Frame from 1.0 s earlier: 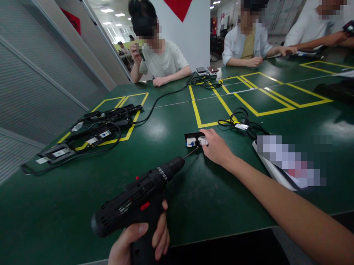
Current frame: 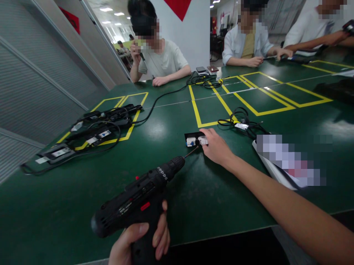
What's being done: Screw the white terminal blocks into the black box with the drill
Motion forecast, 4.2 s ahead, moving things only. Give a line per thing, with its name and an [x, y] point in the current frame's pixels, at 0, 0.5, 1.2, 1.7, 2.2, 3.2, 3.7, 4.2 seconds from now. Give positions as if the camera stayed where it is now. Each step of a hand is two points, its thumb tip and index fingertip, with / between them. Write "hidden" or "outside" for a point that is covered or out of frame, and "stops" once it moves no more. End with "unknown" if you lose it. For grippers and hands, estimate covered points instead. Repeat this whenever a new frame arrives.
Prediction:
black cordless drill: [141, 202] [141, 202] [141, 203] [141, 204] [140, 203] [141, 202] [101, 227] hidden
left hand: [148, 223]/[166, 208] [148, 222]/[166, 208] [149, 223]/[167, 209] [150, 224]/[166, 209] [149, 222]/[167, 206] [149, 222]/[167, 206] [120, 231]/[152, 210] unknown

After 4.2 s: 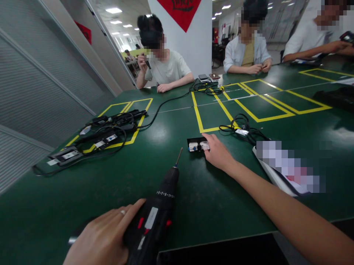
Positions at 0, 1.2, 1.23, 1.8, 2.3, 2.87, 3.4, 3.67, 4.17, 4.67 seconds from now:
black plastic box: [195, 141] [194, 140] [194, 140] [200, 138] [202, 137] [197, 136] [196, 137] stops
small black clip: [199, 147] [199, 147] [199, 147] [197, 143] [198, 142] [187, 134] [113, 168] hidden hidden hidden
right hand: [208, 148]/[202, 134] [209, 148]/[201, 135] [209, 148]/[201, 135] [207, 145]/[203, 142] stops

